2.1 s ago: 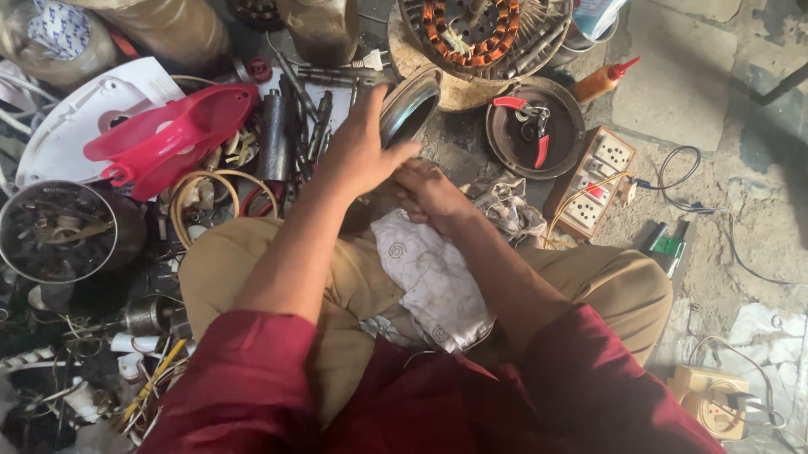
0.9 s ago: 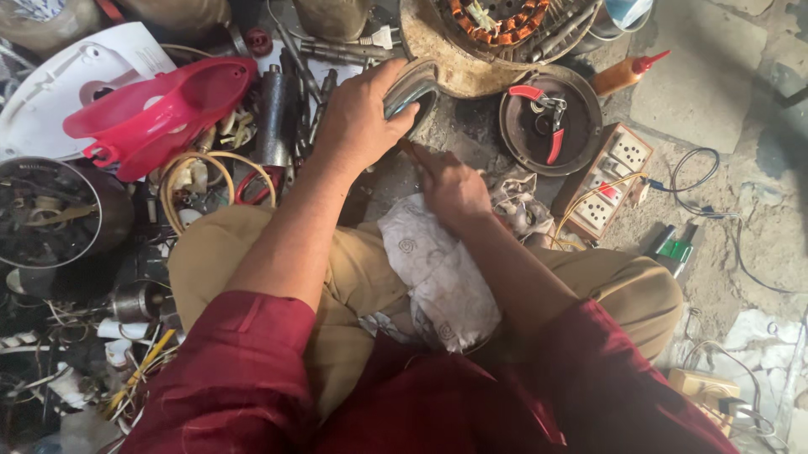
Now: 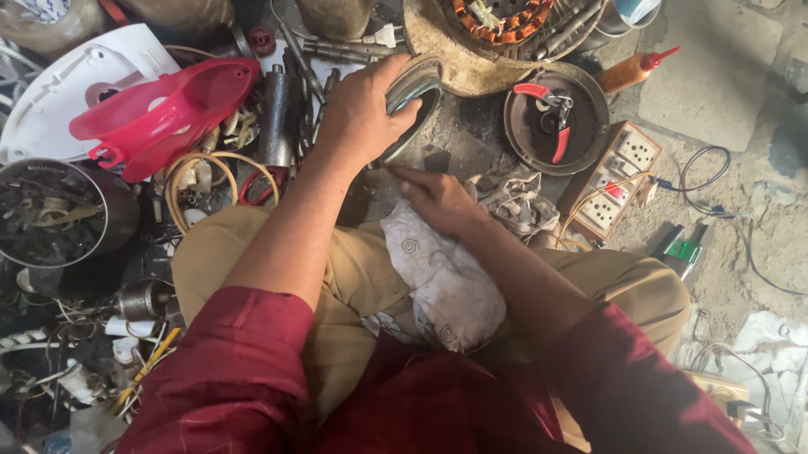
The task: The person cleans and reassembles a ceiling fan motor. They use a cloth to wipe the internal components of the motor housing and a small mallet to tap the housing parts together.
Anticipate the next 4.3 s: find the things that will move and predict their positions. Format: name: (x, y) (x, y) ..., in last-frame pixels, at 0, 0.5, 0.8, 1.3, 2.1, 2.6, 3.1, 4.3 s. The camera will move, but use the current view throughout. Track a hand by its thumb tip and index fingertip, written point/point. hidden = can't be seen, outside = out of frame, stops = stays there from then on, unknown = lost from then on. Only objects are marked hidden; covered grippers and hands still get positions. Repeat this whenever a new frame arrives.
left hand: (417, 102)/(405, 54) (419, 104)/(407, 57) (418, 102)/(407, 56) (419, 102)/(408, 58) (423, 98)/(401, 59) (386, 114)/(377, 80) (425, 91)/(419, 67) (422, 87)/(416, 63)
right hand: (409, 180)/(396, 156) (415, 178)/(400, 153) (417, 179)/(404, 155) (419, 183)/(401, 157) (415, 172)/(404, 148) (400, 179)/(390, 157) (411, 185)/(404, 165) (402, 179)/(408, 178)

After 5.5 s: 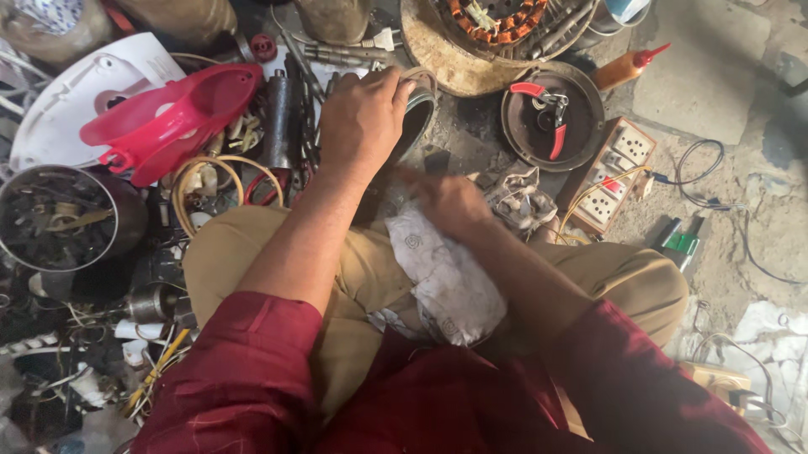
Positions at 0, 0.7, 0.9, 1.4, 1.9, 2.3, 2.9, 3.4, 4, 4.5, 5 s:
round metal fan motor housing: (413, 116) (416, 120) (425, 109) (441, 119) (441, 127) (441, 123) (437, 124) (430, 122) (415, 116) (413, 113) (418, 107)
white patterned cloth: (443, 275) (443, 275) (443, 275) (443, 275) (443, 275) (443, 275) (443, 275) (443, 275) (443, 275) (443, 275) (460, 239)
orange hacksaw blade: hidden hidden hidden hidden hidden hidden (512, 233) (507, 216) (502, 196) (538, 192) (523, 155)
left hand: (412, 87)/(398, 83) (415, 88)/(402, 82) (426, 100)/(425, 74) (445, 121)/(449, 90) (441, 118)/(444, 90) (438, 117)/(440, 89) (435, 115)/(438, 87) (425, 142)/(400, 106) (411, 89)/(390, 84) (407, 83)/(400, 68) (415, 84)/(406, 63)
right hand: (415, 188)/(403, 164) (420, 192)/(405, 166) (420, 188)/(415, 170) (431, 195)/(430, 186) (437, 203)/(434, 189) (436, 196)/(441, 183) (429, 195)/(423, 173) (424, 189)/(419, 168) (419, 174)/(407, 154) (474, 169)/(469, 146) (467, 214)/(454, 189)

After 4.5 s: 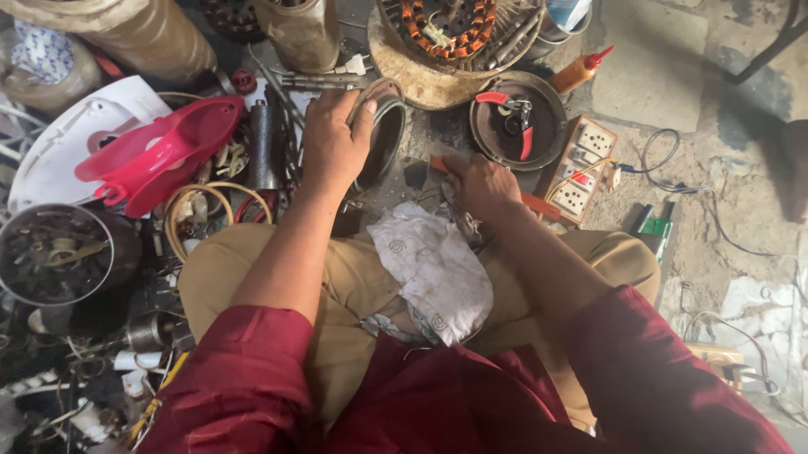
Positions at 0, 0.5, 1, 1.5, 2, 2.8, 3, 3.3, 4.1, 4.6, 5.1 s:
round metal fan motor housing: (383, 131) (386, 124) (397, 109) (408, 106) (388, 100) (396, 98) (386, 111) (372, 121) (380, 118) stops
white patterned cloth: (432, 270) (437, 243) (417, 147) (429, 176) (394, 181) (392, 192) (409, 217) (420, 215) (394, 216) (403, 195) (403, 195)
orange hacksaw blade: (508, 193) (486, 161) stops
small dark sandpaper piece: (415, 174) (415, 174) (415, 174) (415, 174) (415, 174) (415, 174) (415, 174) (415, 174) (415, 174) (405, 179) (400, 168)
left hand: (374, 104)/(366, 91) (381, 104)/(371, 86) (393, 109)/(386, 97) (396, 111)/(389, 94) (385, 101)/(379, 85) (386, 100)/(379, 84) (376, 99)/(368, 86) (360, 89)/(356, 78) (365, 89)/(359, 79) (372, 89)/(363, 78) (373, 88)/(364, 80)
right hand: (447, 177)/(440, 156) (443, 220)/(428, 197) (395, 183)/(389, 167) (437, 141)/(419, 138) (399, 122)/(408, 101) (392, 172)/(379, 153) (430, 213)/(425, 207) (442, 220)/(447, 203) (413, 223)/(398, 215) (401, 195)/(420, 175) (400, 178)/(402, 161)

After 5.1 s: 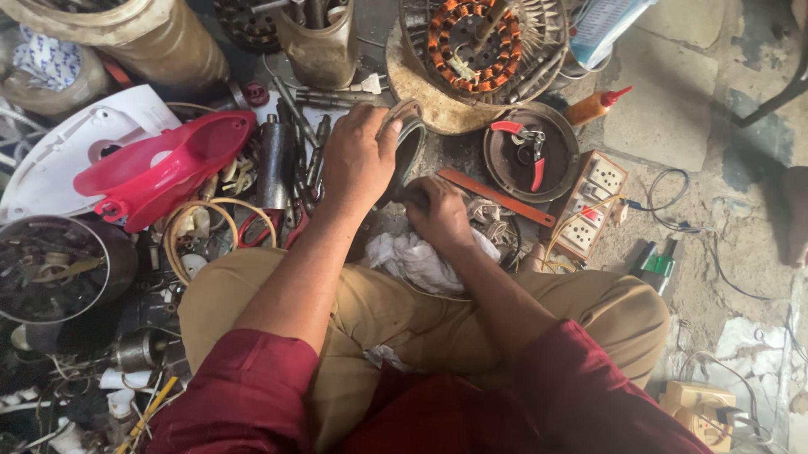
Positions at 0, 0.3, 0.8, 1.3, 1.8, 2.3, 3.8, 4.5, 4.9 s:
round metal fan motor housing: (404, 149) (405, 145) (408, 147) (412, 142) (418, 139) (427, 137) (401, 145) (408, 152) (412, 153)
left hand: (397, 121)/(387, 111) (398, 120)/(389, 110) (399, 123)/(392, 115) (410, 125)/(402, 115) (412, 127)/(405, 117) (418, 129)/(412, 116) (385, 133)/(404, 114) (397, 143)/(415, 126) (398, 141)/(414, 128)
right hand: (410, 205)/(413, 187) (402, 201)/(402, 172) (382, 221)/(376, 202) (406, 207)/(396, 190) (410, 203)/(407, 193) (419, 200)/(412, 186) (396, 190)/(392, 179) (373, 226)/(366, 216) (412, 198)/(397, 183)

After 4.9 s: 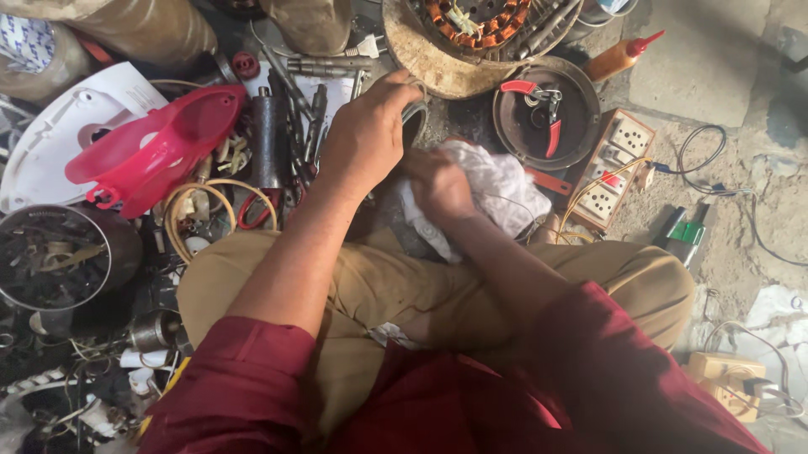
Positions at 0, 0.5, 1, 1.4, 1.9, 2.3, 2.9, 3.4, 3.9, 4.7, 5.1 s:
round metal fan motor housing: (413, 121) (412, 119) (409, 113) (405, 113) (406, 106) (411, 115) (402, 117) (409, 107) (412, 106) (420, 91) (401, 97)
small dark sandpaper piece: hidden hidden hidden hidden hidden hidden (445, 166) (395, 169) hidden hidden hidden
left hand: (397, 109)/(413, 93) (396, 106)/(412, 91) (398, 100)/(414, 86) (400, 96)/(390, 76) (406, 122)/(388, 77) (393, 122)/(391, 80) (390, 110)/(381, 75) (394, 118)/(388, 78) (413, 99)/(396, 70) (423, 99)/(405, 68) (409, 112)/(371, 78)
right hand: (418, 171)/(401, 156) (417, 163)/(413, 152) (412, 169)/(403, 158) (389, 204)/(377, 186) (386, 196)/(378, 179) (404, 189)/(390, 171) (450, 160)/(446, 155) (397, 180)/(392, 162) (418, 172)/(397, 155) (387, 184)/(380, 173) (409, 163)/(401, 140)

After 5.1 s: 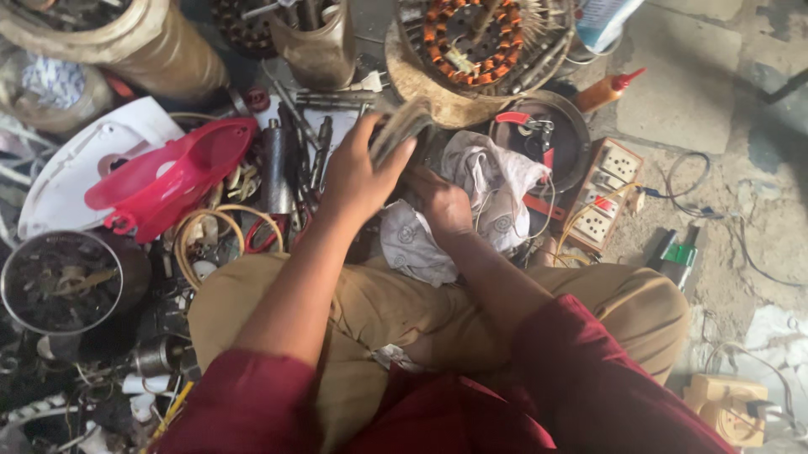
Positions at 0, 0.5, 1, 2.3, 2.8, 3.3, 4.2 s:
round metal fan motor housing: (404, 139) (397, 145) (404, 141) (412, 152) (419, 153) (422, 154) (396, 138)
white patterned cloth: (477, 202) (477, 202) (477, 202) (460, 214) (464, 224) (471, 217) (476, 196)
left hand: (411, 152)/(376, 122) (388, 149)/(374, 111) (395, 149)/(384, 106) (408, 158)/(392, 134) (415, 156)/(403, 133) (420, 149)/(405, 144) (389, 172)/(361, 143)
right hand: (411, 197)/(403, 175) (382, 224)/(381, 206) (413, 216)/(394, 193) (391, 240)/(382, 210) (386, 250)/(374, 211) (405, 237)/(396, 207) (393, 207)/(390, 183)

